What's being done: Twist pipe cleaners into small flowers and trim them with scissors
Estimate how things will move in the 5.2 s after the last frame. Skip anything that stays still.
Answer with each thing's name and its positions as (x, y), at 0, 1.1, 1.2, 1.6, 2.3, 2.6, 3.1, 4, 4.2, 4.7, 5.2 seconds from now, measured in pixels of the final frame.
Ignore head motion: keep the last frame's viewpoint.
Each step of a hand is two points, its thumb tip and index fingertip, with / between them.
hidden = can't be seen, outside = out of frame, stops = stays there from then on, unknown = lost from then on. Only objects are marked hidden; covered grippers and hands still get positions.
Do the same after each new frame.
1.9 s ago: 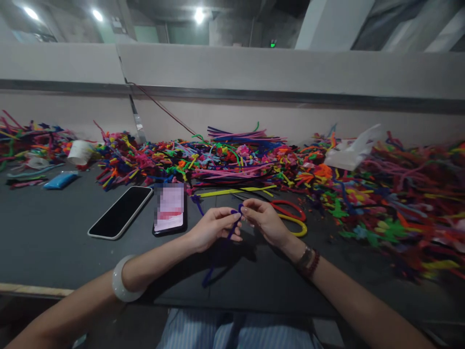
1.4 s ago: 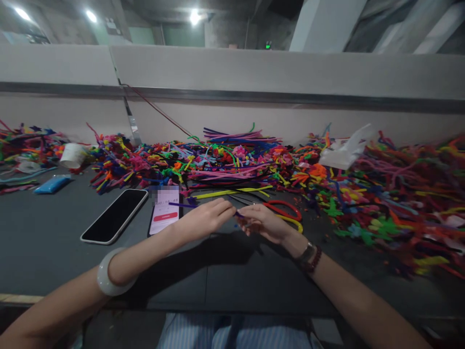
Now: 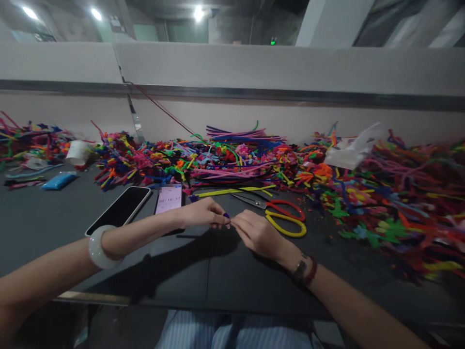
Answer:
purple pipe cleaner: (227, 217) (226, 231) (237, 239) (241, 234) (236, 236) (237, 236) (233, 239) (241, 229) (241, 230) (243, 226) (242, 226)
left hand: (228, 221)/(227, 229) (235, 223)/(236, 231) (239, 223)/(240, 231) (242, 219)/(244, 224) (235, 216)/(237, 214) (235, 219)/(237, 217) (234, 222)/(235, 218) (233, 214)/(235, 213) (232, 212)/(232, 215) (231, 212)/(228, 218) (229, 208)/(229, 210)
right hand: (233, 226)/(230, 230) (236, 216)/(238, 220) (237, 213)/(239, 219) (238, 208)/(241, 216) (234, 216)/(236, 217) (234, 218)/(235, 219) (232, 221)/(236, 224) (231, 221)/(235, 213) (232, 220)/(232, 223) (235, 216)/(236, 222) (232, 218)/(234, 216)

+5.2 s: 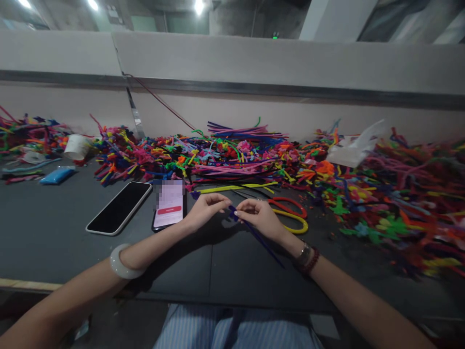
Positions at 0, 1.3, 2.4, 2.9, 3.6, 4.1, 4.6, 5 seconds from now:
purple pipe cleaner: (245, 222) (240, 231) (242, 229) (244, 226) (242, 219) (246, 211) (244, 205) (242, 203)
left hand: (232, 204)/(232, 206) (234, 214)/(231, 218) (236, 212)/(234, 220) (238, 215)/(235, 221) (234, 207)/(233, 212) (232, 204)/(233, 207) (233, 206)/(231, 209) (236, 211)/(234, 216)
right hand: (235, 214)/(236, 212) (233, 216)/(234, 219) (235, 214)/(239, 217) (235, 210)/(241, 215) (238, 211)/(236, 202) (240, 210)/(236, 209) (239, 207)/(236, 206) (240, 206)/(238, 206)

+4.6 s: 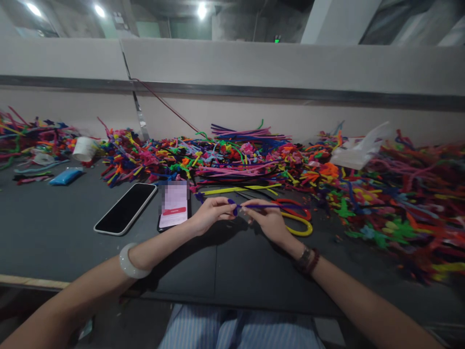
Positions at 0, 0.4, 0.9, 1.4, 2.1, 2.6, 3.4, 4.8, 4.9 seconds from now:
purple pipe cleaner: (248, 207) (246, 204) (245, 207) (246, 205) (250, 214) (252, 218) (251, 211) (245, 224) (242, 222)
left hand: (238, 208)/(236, 211) (241, 213)/(238, 217) (243, 219)/(240, 223) (239, 206)/(237, 214) (244, 220)/(241, 224) (244, 218)/(239, 222) (243, 216)/(240, 221) (242, 215)/(240, 215) (242, 216)/(240, 215)
right hand: (243, 209)/(241, 208) (244, 208)/(243, 208) (241, 215)/(242, 217) (242, 212)/(243, 212) (247, 208)/(249, 223) (250, 218)/(255, 221) (253, 212)/(259, 215) (248, 211)/(248, 212) (247, 211)/(248, 212)

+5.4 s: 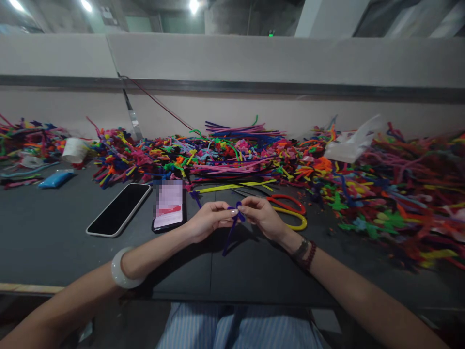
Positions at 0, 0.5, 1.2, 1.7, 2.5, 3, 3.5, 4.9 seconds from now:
purple pipe cleaner: (236, 219) (238, 222) (239, 215) (237, 206) (236, 211) (243, 210) (244, 208) (240, 217)
left hand: (237, 212)/(233, 213) (240, 220)/(240, 223) (238, 222)/(240, 219) (234, 207)/(235, 208) (235, 210)/(235, 211) (238, 213)/(235, 216) stops

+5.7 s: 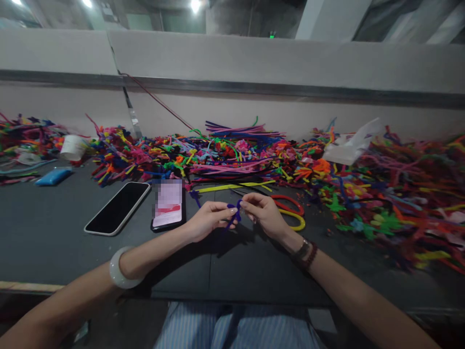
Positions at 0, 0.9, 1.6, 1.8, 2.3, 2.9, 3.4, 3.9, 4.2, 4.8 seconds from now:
left hand: (237, 211)/(238, 216) (228, 219)/(235, 216) (228, 216)/(234, 215) (227, 219)/(234, 218) (228, 213)/(232, 216) (230, 214)/(230, 218) (236, 214)/(233, 219) (232, 208)/(233, 203) (232, 206)/(230, 209) (235, 211)/(230, 214)
right hand: (240, 203)/(241, 204) (238, 217)/(237, 221) (237, 214)/(238, 222) (237, 216)/(239, 222) (234, 214)/(235, 220) (235, 215)/(235, 218) (236, 209)/(238, 213) (231, 222)/(230, 224) (237, 216)/(231, 216) (250, 205)/(241, 202)

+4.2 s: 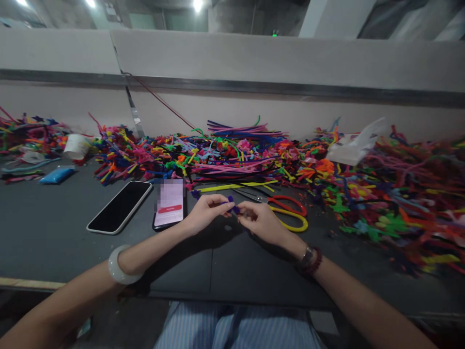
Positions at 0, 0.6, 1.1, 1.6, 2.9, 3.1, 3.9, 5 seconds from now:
purple pipe cleaner: (234, 207) (238, 206) (240, 202) (241, 205) (240, 204) (241, 205) (239, 208) (243, 220)
left hand: (234, 206)/(232, 209) (237, 211)/(231, 214) (234, 204)/(232, 208) (234, 211)/(230, 221) (239, 214)/(234, 214) (238, 211)/(235, 213) (237, 211)/(234, 218) (240, 220)/(238, 226)
right hand: (239, 216)/(233, 216) (252, 205)/(244, 202) (237, 212)/(235, 215) (235, 217)/(239, 218) (239, 208)/(238, 211) (238, 209)/(238, 210) (237, 210)/(239, 213) (244, 219)/(246, 225)

